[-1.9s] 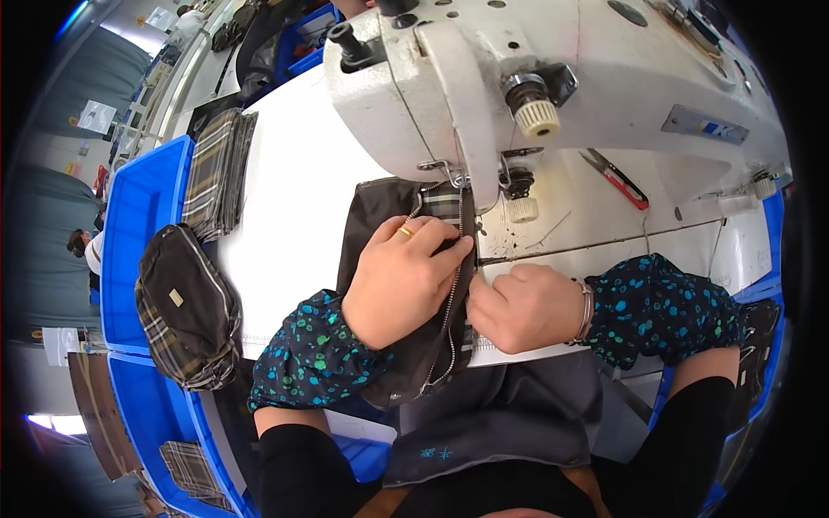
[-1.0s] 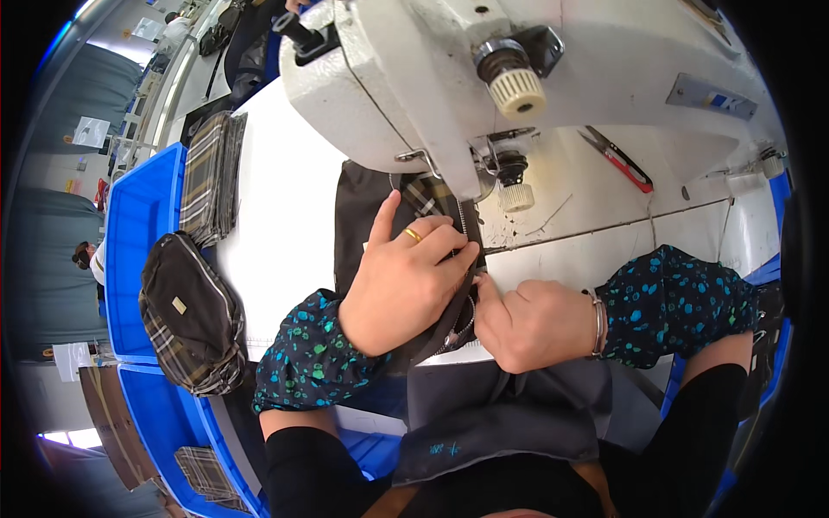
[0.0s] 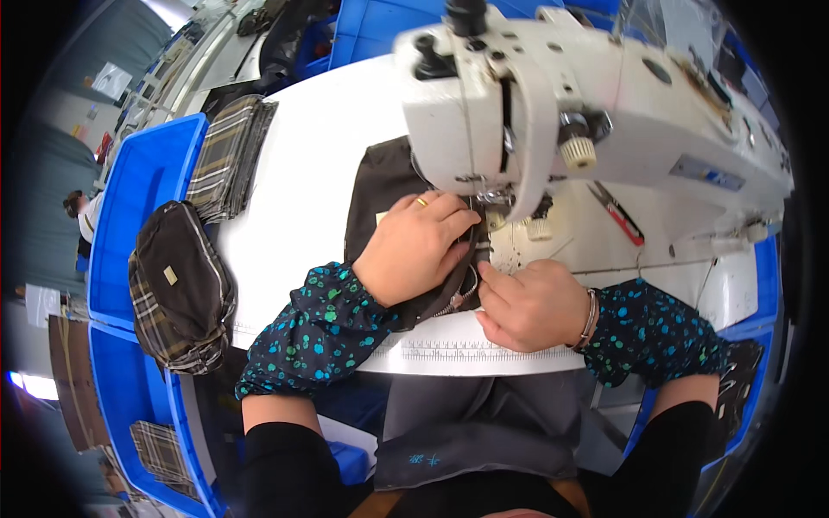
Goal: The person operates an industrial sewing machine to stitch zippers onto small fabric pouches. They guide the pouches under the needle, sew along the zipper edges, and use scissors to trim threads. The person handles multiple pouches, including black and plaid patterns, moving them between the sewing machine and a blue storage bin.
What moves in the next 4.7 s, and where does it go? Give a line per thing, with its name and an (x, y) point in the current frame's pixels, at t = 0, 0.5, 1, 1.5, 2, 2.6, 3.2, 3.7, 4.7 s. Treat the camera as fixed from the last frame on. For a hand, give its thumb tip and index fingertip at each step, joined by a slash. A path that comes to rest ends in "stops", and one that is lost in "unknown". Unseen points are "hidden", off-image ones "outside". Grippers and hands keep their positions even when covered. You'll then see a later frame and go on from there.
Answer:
black zippered pouch with plaid panel: (412, 233) (407, 226) (412, 215) (421, 214) (416, 227) (419, 229) (413, 199) (411, 199) (407, 202)
left hand: (465, 247)/(473, 222) (445, 226)/(435, 215) (462, 280)/(472, 268) (465, 281)/(487, 249) (439, 271)/(471, 242) (463, 299)/(486, 283) (462, 251)/(474, 241) (455, 269)/(469, 248) (451, 246)/(468, 229)
right hand: (493, 305)/(498, 291) (485, 287)/(489, 278) (494, 295)/(484, 285) (509, 266)/(499, 255) (489, 314)/(488, 288) (493, 327)/(488, 299) (489, 290)/(484, 264) (487, 300)/(480, 276) (486, 277)/(479, 255)

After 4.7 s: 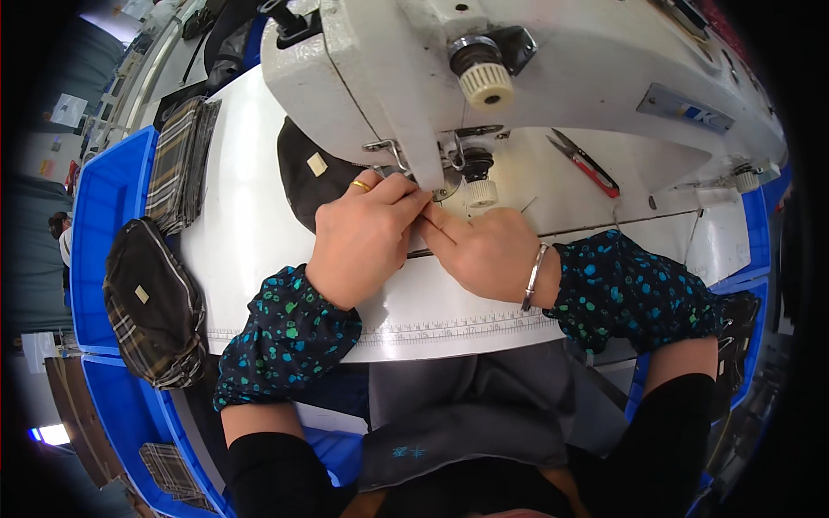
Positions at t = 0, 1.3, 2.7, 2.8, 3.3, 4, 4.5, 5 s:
black zippered pouch with plaid panel: (350, 181) (335, 203) (334, 228) (334, 228) stops
left hand: (402, 221)/(418, 200) (416, 231)/(420, 192) (404, 246)/(419, 215) (403, 246)/(419, 215) (405, 251)/(421, 212) (408, 243)/(430, 215) (413, 233)/(428, 208) (403, 249)/(423, 207)
right hand: (445, 248)/(435, 226) (452, 239)/(437, 223) (448, 280)/(437, 262) (449, 280)/(436, 261) (441, 289)/(440, 270) (445, 292)/(441, 269) (449, 278)/(450, 258) (448, 275)/(450, 256)

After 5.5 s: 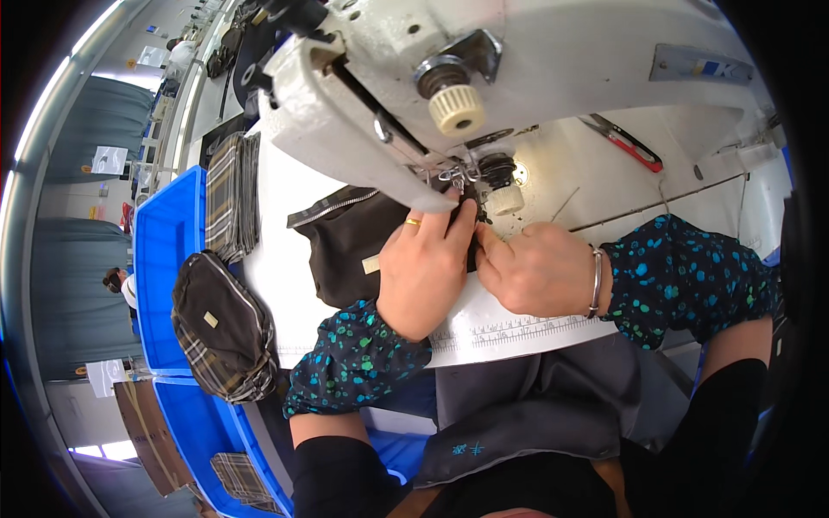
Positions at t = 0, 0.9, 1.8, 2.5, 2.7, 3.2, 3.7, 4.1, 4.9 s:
black zippered pouch with plaid panel: (378, 241) (379, 223) (380, 226) (376, 217) (378, 219) (378, 217) (370, 204) (365, 200) (379, 252)
left hand: (459, 235)/(469, 196) (463, 224)/(469, 185) (470, 246)/(475, 212) (455, 237)/(462, 215) (458, 238)/(466, 215) (457, 237)/(467, 212) (452, 218)/(461, 190) (452, 211)/(460, 186) (432, 234)/(447, 199)
right hand: (501, 273)/(499, 253) (508, 253)/(487, 230) (511, 263)/(496, 245) (506, 261)/(490, 242) (503, 264)/(491, 241) (506, 271)/(492, 247) (507, 270)/(496, 249) (509, 266)/(494, 248) (503, 270)/(491, 247)

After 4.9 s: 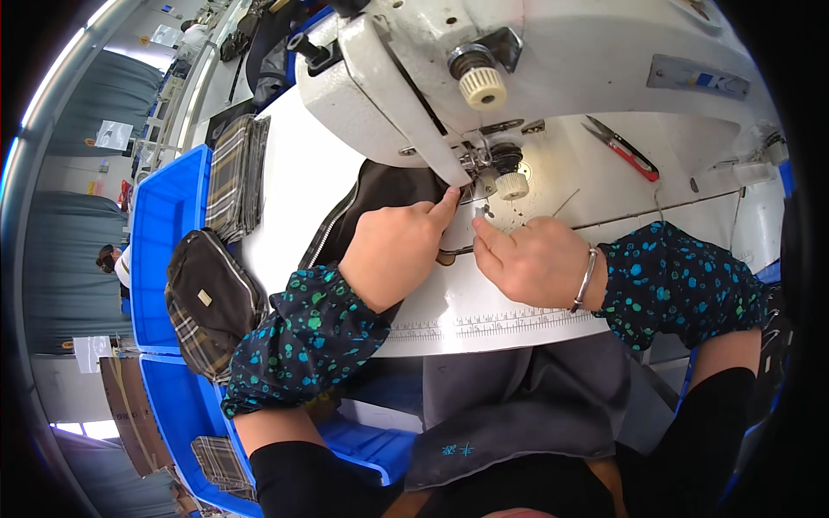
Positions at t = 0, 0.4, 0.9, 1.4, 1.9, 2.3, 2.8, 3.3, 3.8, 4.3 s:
black zippered pouch with plaid panel: (378, 240) (399, 251) (427, 269) (431, 281) (427, 264) (427, 260) (422, 247) (410, 212) (412, 209) (397, 184)
left hand: (431, 226)/(448, 193) (440, 228)/(450, 202) (431, 227)/(443, 192) (467, 260)/(479, 217) (474, 242)/(479, 213) (463, 294)/(484, 256) (455, 270)/(481, 237) (442, 219)/(465, 192) (468, 268)/(478, 234) (459, 235)/(466, 202)
right hand: (498, 266)/(487, 243) (493, 265)/(485, 246) (487, 287)/(481, 265) (502, 293)/(498, 268) (505, 281)/(502, 255) (517, 327)/(521, 303) (509, 303)/(513, 282) (503, 257)/(496, 231) (510, 281)/(499, 259) (506, 233)/(492, 213)

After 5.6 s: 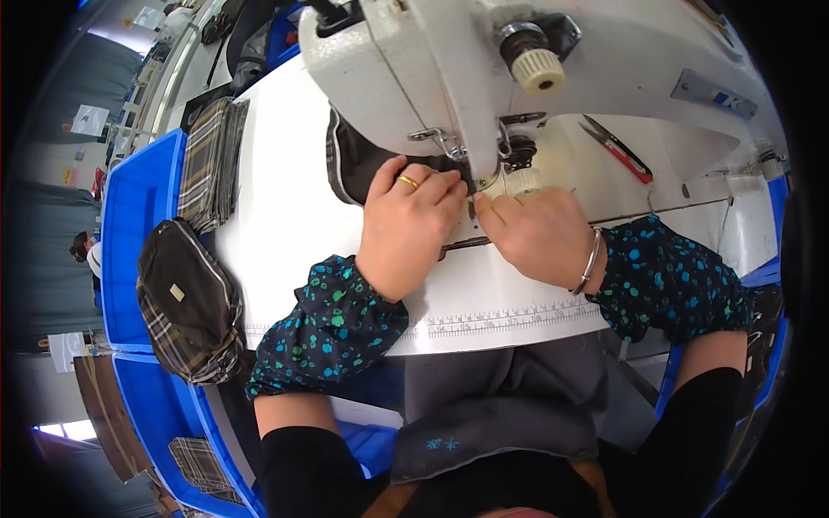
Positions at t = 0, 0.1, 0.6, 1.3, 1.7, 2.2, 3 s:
black zippered pouch with plaid panel: (392, 162) (385, 154) (378, 151) (690, 439) hidden hidden hidden
left hand: (445, 211)/(457, 188) (439, 200)/(452, 179) (410, 187)/(432, 161) (443, 328)/(447, 297) (412, 269)/(409, 241) (426, 282)/(423, 255) (220, 176)/(217, 176)
right hand: (499, 226)/(491, 210) (497, 226)/(495, 216) (486, 224)/(478, 211) (694, 353)/(708, 330) unknown

